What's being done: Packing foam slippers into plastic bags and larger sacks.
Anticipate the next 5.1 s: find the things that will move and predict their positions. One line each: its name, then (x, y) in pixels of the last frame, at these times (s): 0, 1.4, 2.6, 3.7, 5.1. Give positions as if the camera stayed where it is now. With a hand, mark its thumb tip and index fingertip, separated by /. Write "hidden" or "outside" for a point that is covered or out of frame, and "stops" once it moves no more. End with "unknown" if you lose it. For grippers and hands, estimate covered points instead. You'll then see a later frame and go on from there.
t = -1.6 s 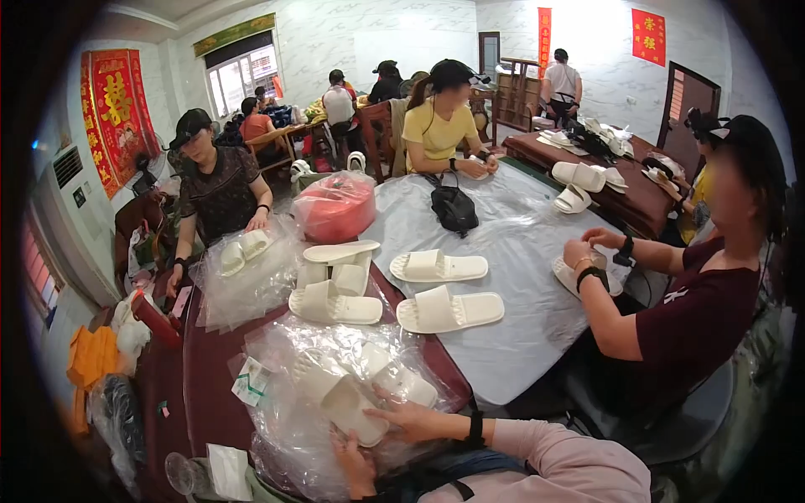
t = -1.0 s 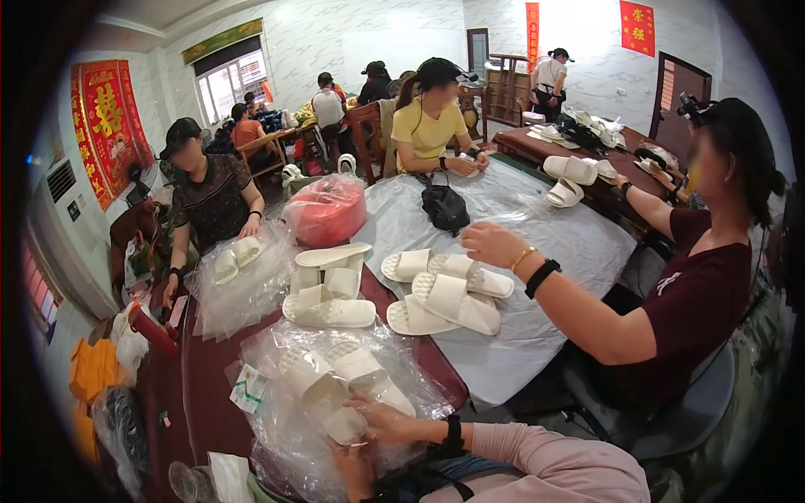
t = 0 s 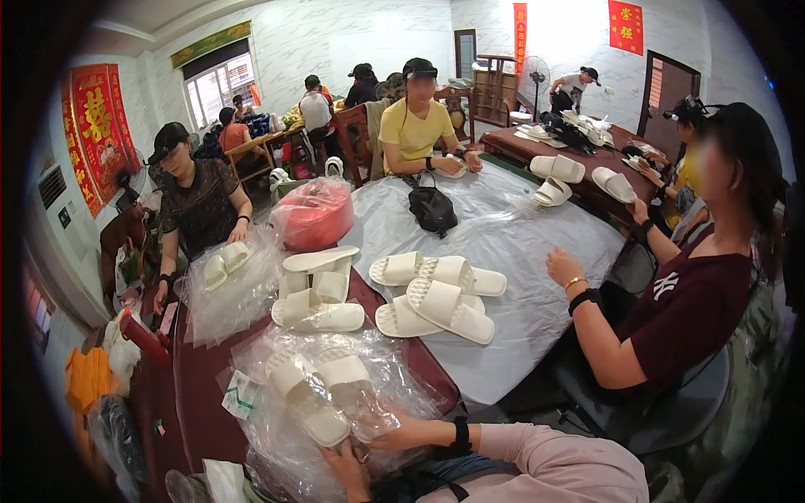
pair of white foam slippers: (327, 390) (327, 378) (327, 378) (327, 378) (350, 377)
clear plastic bag: (333, 400) (338, 395) (339, 386) (345, 389) (354, 380)
left hand: (347, 438)/(317, 430) (346, 437)/(332, 431) (344, 436)/(332, 427) (346, 436)/(333, 427) (394, 487)/(386, 473)
right hand: (373, 441)/(356, 412) (366, 435)/(359, 426) (361, 441)/(343, 417) (384, 465)/(360, 447) (376, 430)/(380, 408)

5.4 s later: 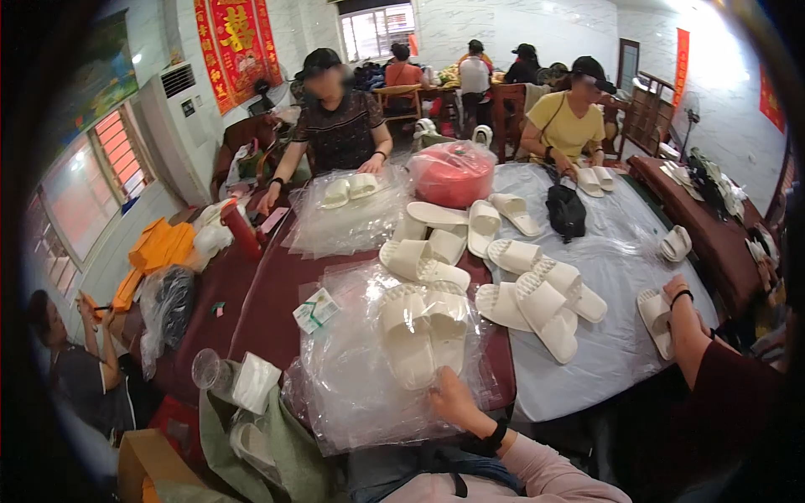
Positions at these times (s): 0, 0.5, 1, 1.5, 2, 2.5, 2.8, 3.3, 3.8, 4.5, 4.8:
pair of white foam slippers: (424, 333) (420, 332) (410, 338) (324, 414) (224, 450) (260, 454) (260, 445) stops
clear plastic bag: (425, 337) (424, 335) (414, 345) (327, 413) (228, 455) (262, 457) (260, 446) stops
green woven sack: (258, 446) (258, 446) (258, 446) (264, 454) (261, 460) (250, 468) (256, 463) (267, 465) (263, 455) stops
left hand: outside outside outside (266, 492)/(259, 499) outside outside/(202, 494) outside outside (257, 452)/(234, 444) (404, 409)/(392, 383) (405, 411)/(394, 386)
right hand: (430, 392)/(440, 380) (438, 389)/(441, 370) (453, 371)/(450, 355) (436, 445)/(428, 412) (264, 492)/(243, 471) outside/(318, 486) (324, 478)/(326, 481) (321, 478)/(306, 472) (414, 416)/(396, 389) (420, 413)/(410, 382) (416, 414)/(410, 386)

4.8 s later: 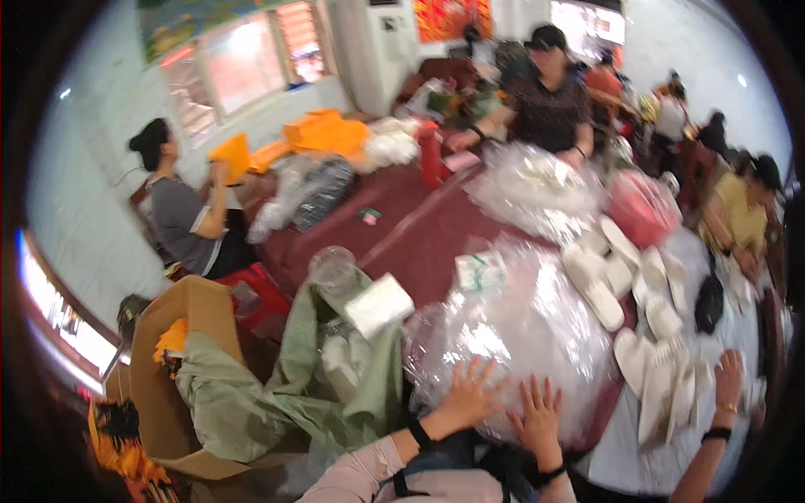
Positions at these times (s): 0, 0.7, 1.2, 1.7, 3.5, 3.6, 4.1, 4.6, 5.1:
bundle of labels with green band: (479, 272) (479, 272) (479, 272) (479, 272) (479, 272) (479, 272) (479, 272) (479, 273) (476, 230)
left hand: (503, 404)/(510, 377) (496, 402)/(505, 376) (491, 420)/(500, 381) (490, 425)/(511, 381) (466, 240)/(473, 257) (464, 240)/(469, 256) (504, 349)/(516, 312) (461, 288)/(461, 257) (474, 247)/(461, 233)
right hand: (510, 412)/(524, 384) (506, 409)/(520, 383) (527, 408)/(530, 399) (556, 425)/(559, 420) (597, 351)/(599, 338) (594, 352)/(596, 339) (575, 363)/(596, 335) (495, 382)/(506, 351) (496, 377)/(507, 349)

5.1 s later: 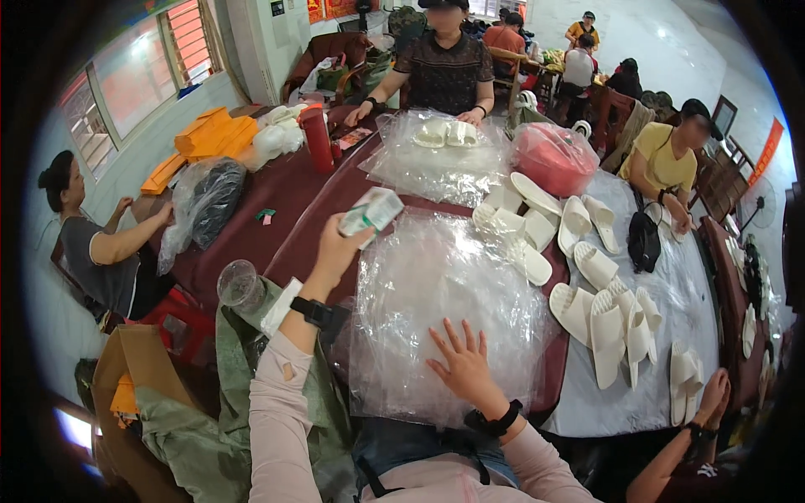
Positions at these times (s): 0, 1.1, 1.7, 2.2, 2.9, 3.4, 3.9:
bundle of labels with green band: (371, 214) (388, 250) stops
pair of white foam slippers: (631, 327) (631, 327) (631, 327) (631, 327) (630, 325) (633, 301) (552, 348)
left hand: (373, 232)/(358, 219) (443, 384)/(434, 350) (467, 384)/(467, 354) (458, 387)/(460, 359) stops
right hand: (431, 362)/(434, 331) (482, 388)/(491, 357) (490, 390)/(496, 369) (482, 388)/(486, 373) (637, 336)/(645, 339) (654, 320)/(668, 307) (549, 371)/(562, 346)

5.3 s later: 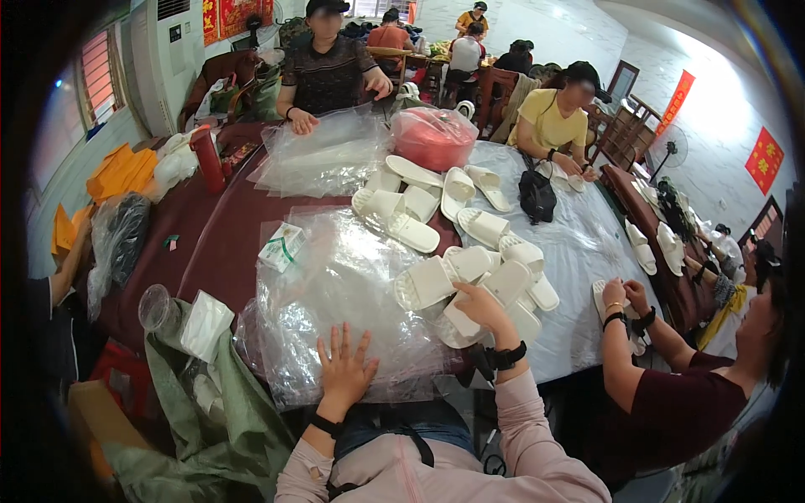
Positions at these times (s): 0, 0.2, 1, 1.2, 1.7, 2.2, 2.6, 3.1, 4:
pair of white foam slippers: (463, 289) (453, 282) (406, 327) (401, 327) (417, 323) (412, 296) (402, 303) (387, 317) (402, 318)
left hand: (376, 361)/(367, 333) (377, 359)/(368, 331) (360, 367)/(354, 345) (361, 370)/(356, 344) unknown
right hand: (455, 303)/(454, 284) (450, 292)/(455, 285) (438, 324)/(431, 309) (423, 333)/(420, 308) (449, 329)/(440, 303) (446, 296)/(443, 283) (433, 308)/(428, 293) (411, 323)/(408, 299) (420, 320)/(416, 312)

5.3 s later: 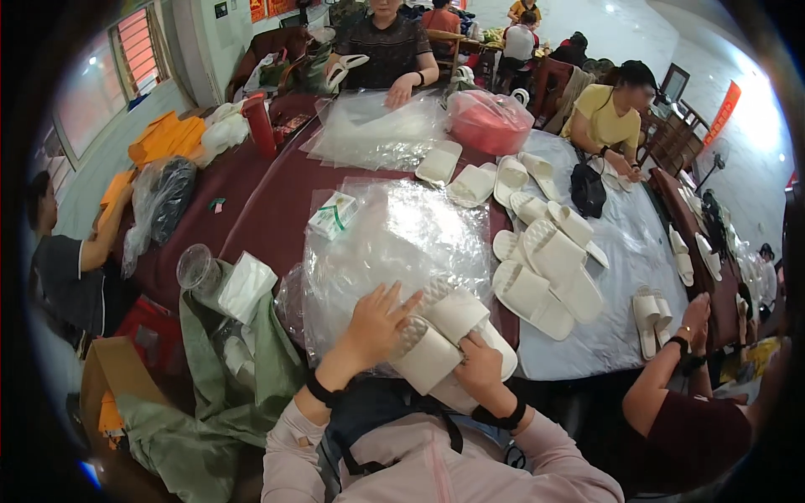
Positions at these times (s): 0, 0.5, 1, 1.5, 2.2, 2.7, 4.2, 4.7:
clear plastic bag: (400, 270) (402, 274) (409, 276) (409, 279) (414, 279) (412, 286) (447, 306) (429, 285)
pair of white foam slippers: (450, 342) (459, 306) (446, 280) (432, 286) (437, 281) (416, 281) (447, 293) (433, 266)
left hand: (409, 322)/(421, 295) (445, 338)/(468, 310) (465, 392)/(483, 364) (400, 318)/(355, 288) (423, 343)/(387, 305) (418, 341)/(417, 318) (437, 328)/(454, 331) (421, 392)/(426, 363)
right hand: (455, 358)/(456, 344) (456, 336)/(457, 320) (448, 313)/(460, 296) (438, 311)/(443, 296) (441, 299)/(449, 284) (426, 309)/(434, 278) (492, 333)/(483, 308) (425, 382)/(424, 362)

